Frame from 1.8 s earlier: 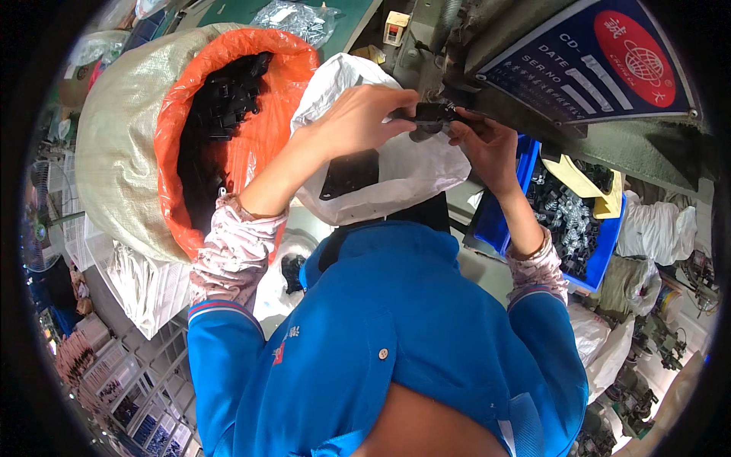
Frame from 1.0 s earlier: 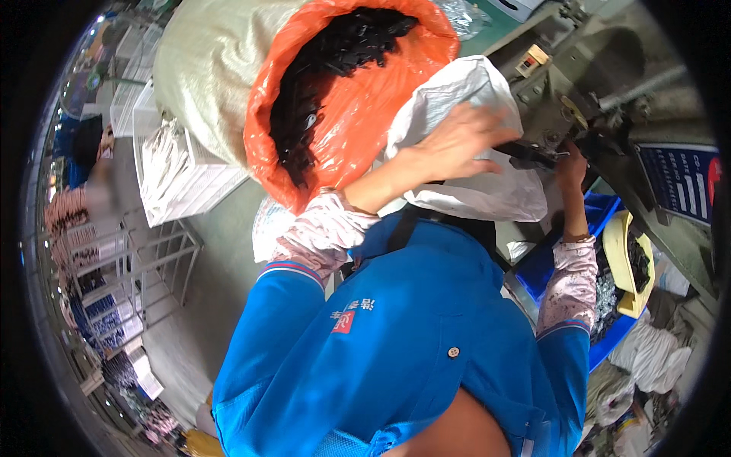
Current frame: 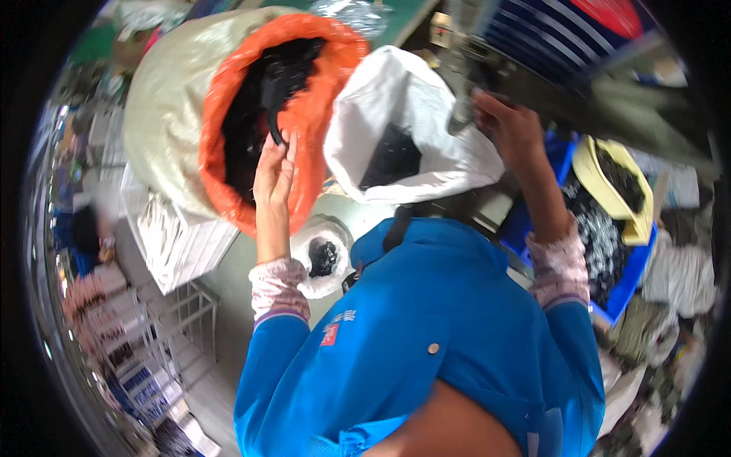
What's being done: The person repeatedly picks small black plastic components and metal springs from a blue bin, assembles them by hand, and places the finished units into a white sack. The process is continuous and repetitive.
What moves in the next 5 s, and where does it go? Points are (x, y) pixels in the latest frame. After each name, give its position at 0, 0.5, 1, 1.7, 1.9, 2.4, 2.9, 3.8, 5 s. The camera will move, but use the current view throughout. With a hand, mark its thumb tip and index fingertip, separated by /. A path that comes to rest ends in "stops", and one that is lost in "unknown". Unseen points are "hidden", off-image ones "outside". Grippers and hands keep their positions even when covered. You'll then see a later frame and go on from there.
black curved plastic strap: (273, 105) (458, 183) (522, 199) (559, 228) (562, 227) (565, 236) (567, 227) (560, 208) (514, 184)
metal coil spring: hidden hidden hidden (572, 245) (573, 247) (573, 252) (577, 243) (579, 228) (541, 194)
small black plastic cap: hidden hidden hidden hidden hidden hidden (594, 277) (583, 239) (552, 199)
left hand: (280, 148)/(274, 132) (437, 215)/(449, 195) (530, 222)/(527, 218) (575, 244)/(571, 238) (573, 243)/(568, 239) (575, 254)/(571, 246) (578, 240)/(577, 235) (573, 228)/(577, 218) (539, 196)/(534, 186)
right hand: (477, 99)/(475, 98) (486, 172)/(490, 152) (580, 237)/(587, 237) (572, 252)/(572, 245) (574, 252)/(575, 248) (576, 255)/(581, 249) (592, 277)/(598, 273) (591, 245)/(582, 231) (558, 209)/(555, 191)

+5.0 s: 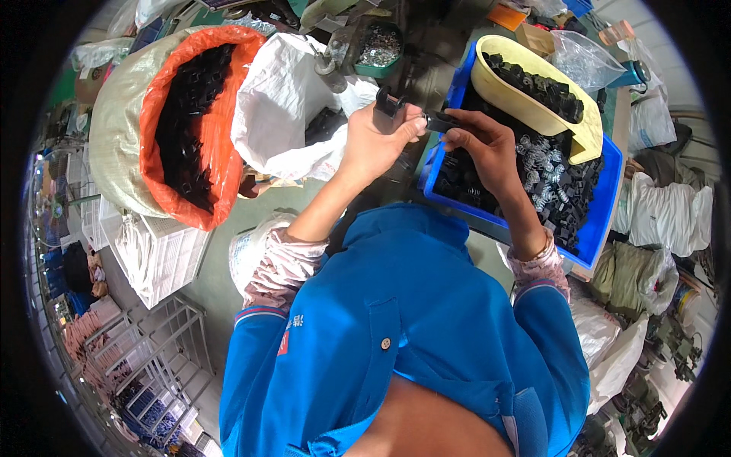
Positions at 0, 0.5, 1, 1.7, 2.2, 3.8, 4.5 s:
black curved plastic strap: (388, 117) (395, 136) (412, 153) (422, 149) (451, 134) (327, 95) (316, 59)
metal coil spring: (426, 120) (428, 124) (444, 119) hidden hidden hidden hidden
small black plastic cap: (443, 123) (442, 120) (458, 110) (444, 121) (466, 124) (349, 82) (335, 51)
left hand: (420, 121)/(416, 114) (414, 120)/(419, 115) (419, 147)/(431, 133) (429, 145)/(437, 137) (445, 146)/(434, 142) (326, 111)/(307, 115) (309, 70)/(307, 57)
right hand: (451, 132)/(446, 114) (456, 119)/(447, 105) (474, 101)/(460, 93) (452, 121)/(449, 115) (482, 138)/(476, 124) (362, 84)/(358, 74) (344, 61)/(344, 53)

